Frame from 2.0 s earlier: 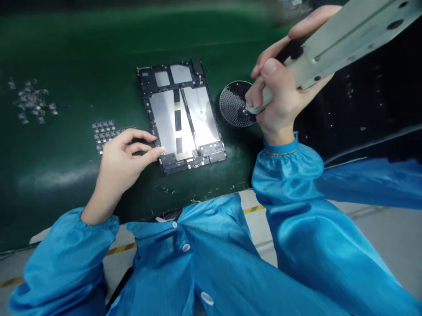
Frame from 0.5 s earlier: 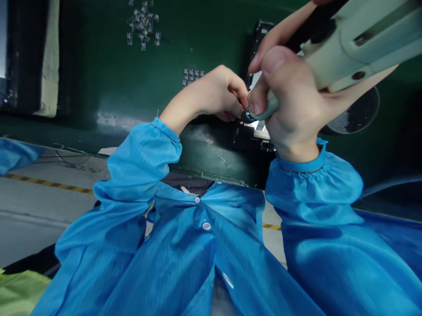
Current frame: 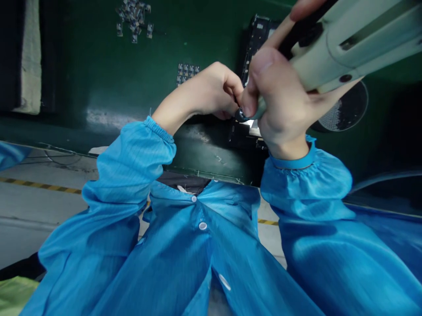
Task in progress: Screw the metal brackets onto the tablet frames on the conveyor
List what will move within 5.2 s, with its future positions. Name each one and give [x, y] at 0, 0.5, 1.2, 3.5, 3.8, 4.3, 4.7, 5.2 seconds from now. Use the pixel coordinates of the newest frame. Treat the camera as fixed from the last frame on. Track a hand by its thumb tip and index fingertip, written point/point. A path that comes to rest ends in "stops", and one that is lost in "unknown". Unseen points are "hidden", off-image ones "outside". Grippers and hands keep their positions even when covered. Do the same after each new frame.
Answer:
pale green electric screwdriver: outside outside outside hidden outside [388, 22] [351, 33] [310, 45]
black and silver tablet frame: [276, 83] [304, 79] outside hidden hidden hidden hidden hidden
black and silver tablet frame: hidden hidden [263, 91] [263, 91] [263, 91] [263, 91] [260, 90] [251, 94]
small metal bracket: hidden hidden hidden [202, 71] [230, 108] [233, 116] hidden hidden

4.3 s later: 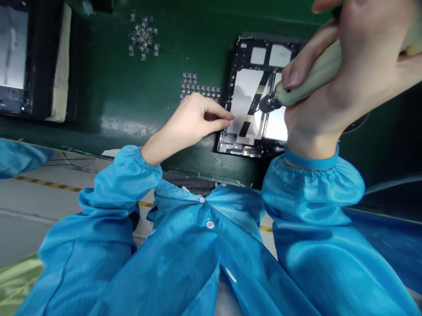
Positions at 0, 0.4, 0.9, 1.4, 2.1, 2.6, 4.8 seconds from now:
pale green electric screwdriver: [346, 42] [315, 52] [282, 62] [274, 58] [274, 61] hidden hidden
black and silver tablet frame: [258, 98] [256, 96] [248, 100] [247, 100] [247, 98] [264, 95] [251, 94]
left hand: [227, 122]/[235, 121] [228, 126]/[231, 106] [228, 126]/[230, 111] [225, 127]/[228, 114] [226, 128]/[226, 112] [224, 127]/[221, 108] [231, 119]/[237, 118]

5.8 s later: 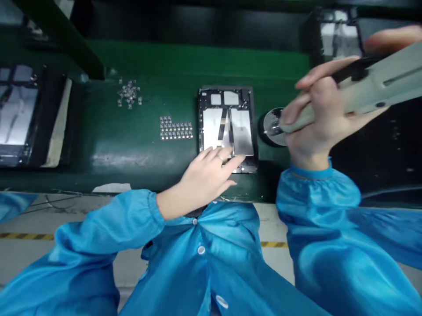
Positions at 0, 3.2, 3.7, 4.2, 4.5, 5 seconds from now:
pale green electric screwdriver: hidden hidden hidden [386, 105] [387, 101] [377, 104]
black and silver tablet frame: [340, 37] [340, 37] [340, 37] [232, 124] [241, 116] [239, 117]
left hand: [224, 166]/[233, 151] [205, 154]/[208, 148] [204, 151]/[207, 146] [209, 148]/[198, 128] [209, 146]/[204, 129] [208, 146]/[207, 129]

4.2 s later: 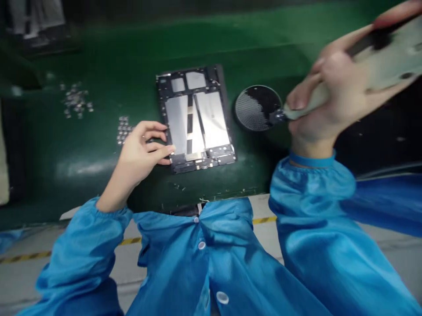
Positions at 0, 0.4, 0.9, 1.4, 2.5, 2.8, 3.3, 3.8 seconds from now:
pale green electric screwdriver: [366, 68] [367, 64] [355, 69] [182, 98] [351, 68] [387, 62] [370, 68] [180, 109]
left hand: [178, 150]/[164, 129] [179, 147]/[171, 128] [179, 147]/[174, 128] [184, 147]/[178, 129] [183, 146]/[175, 129] [183, 147]/[176, 128] [183, 146]/[176, 129] [183, 141]/[188, 133]
right hand: [343, 69]/[365, 32] [321, 66]/[337, 45] [305, 70]/[325, 49] [94, 83]/[148, 51] unknown

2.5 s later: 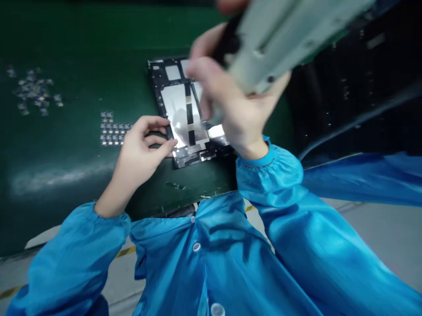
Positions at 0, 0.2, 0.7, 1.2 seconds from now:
pale green electric screwdriver: [339, 63] [362, 59] [348, 64] [199, 96]
left hand: [179, 144]/[168, 126] [179, 145]/[169, 125] [179, 143]/[171, 126] [176, 139]/[182, 130]

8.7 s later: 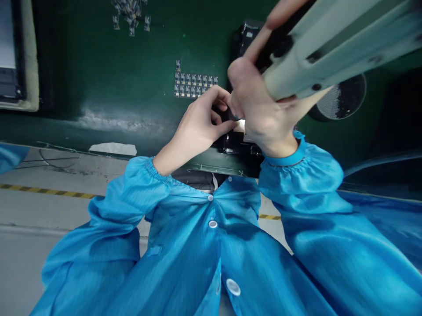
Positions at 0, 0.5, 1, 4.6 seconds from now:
pale green electric screwdriver: [310, 57] outside outside hidden
black and silver tablet frame: [257, 90] [267, 92] [270, 88] [268, 92]
left hand: [233, 123]/[230, 107] [228, 125]/[226, 109] [222, 126]/[221, 109] [226, 145]/[237, 124]

